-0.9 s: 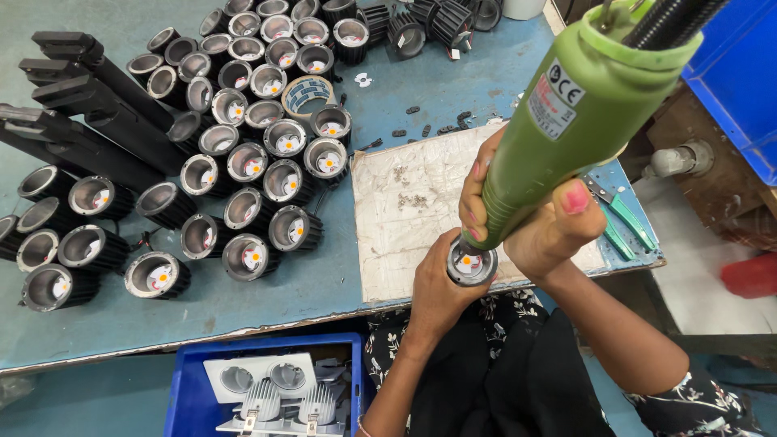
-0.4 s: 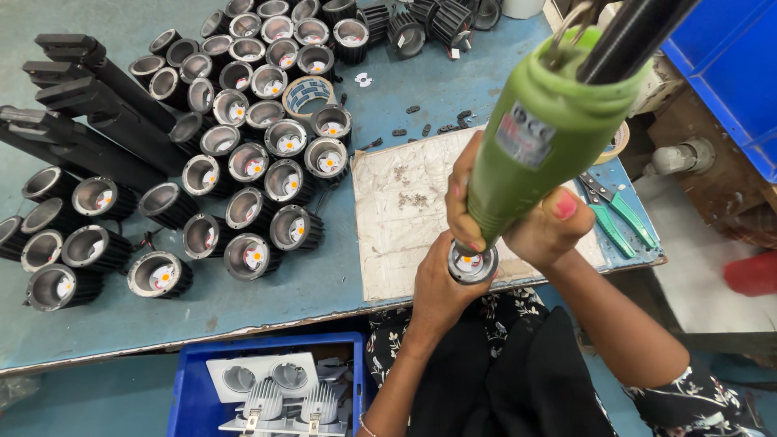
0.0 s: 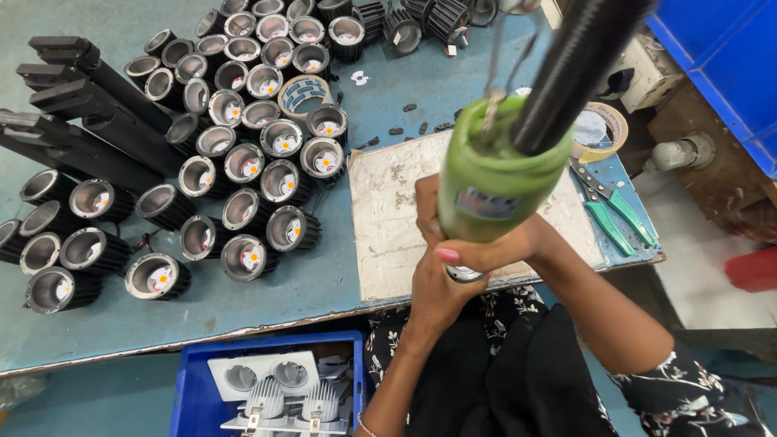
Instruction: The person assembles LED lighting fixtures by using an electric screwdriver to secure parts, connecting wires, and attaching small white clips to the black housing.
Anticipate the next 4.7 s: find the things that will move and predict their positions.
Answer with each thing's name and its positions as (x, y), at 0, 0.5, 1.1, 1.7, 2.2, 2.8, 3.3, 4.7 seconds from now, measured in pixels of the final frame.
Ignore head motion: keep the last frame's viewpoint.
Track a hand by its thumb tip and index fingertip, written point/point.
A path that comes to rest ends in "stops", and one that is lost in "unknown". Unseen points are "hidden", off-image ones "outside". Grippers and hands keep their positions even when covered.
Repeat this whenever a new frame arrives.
green electric screwdriver: (498, 176) (527, 120) (555, 136) (635, 2) outside stops
black finned LED housing with wire: (466, 266) (471, 262) (477, 269) (454, 261) (462, 260) (482, 260) (471, 258) (474, 249)
left hand: (491, 273)/(466, 246) (495, 275)/(468, 237) (505, 286)/(472, 240) (491, 277)/(452, 232) (426, 250)/(470, 238) (476, 270)/(475, 232) (494, 283)/(462, 233) (476, 273)/(477, 242)
right hand: (441, 261)/(445, 239) (481, 221)/(481, 202) (494, 215)/(512, 201) (670, 16)/outside (501, 263)/(481, 227) (488, 237)/(483, 230) (478, 242)/(475, 234) (501, 304)/(487, 286)

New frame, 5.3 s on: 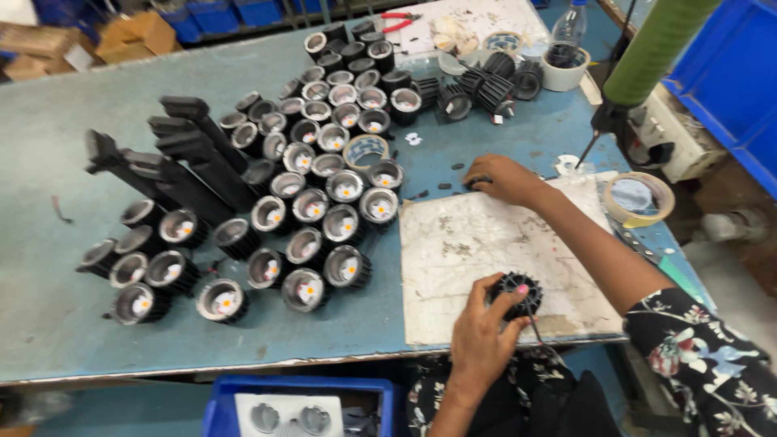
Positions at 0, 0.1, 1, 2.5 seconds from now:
small black clip: hidden hidden (568, 272) (530, 289)
left hand: (529, 319)/(522, 289) (531, 321)/(522, 291) (531, 324)/(527, 300) (524, 295)/(529, 280)
right hand: (474, 186)/(466, 180) (472, 185)/(466, 181) (572, 286)/(570, 268) (549, 311)/(535, 296)

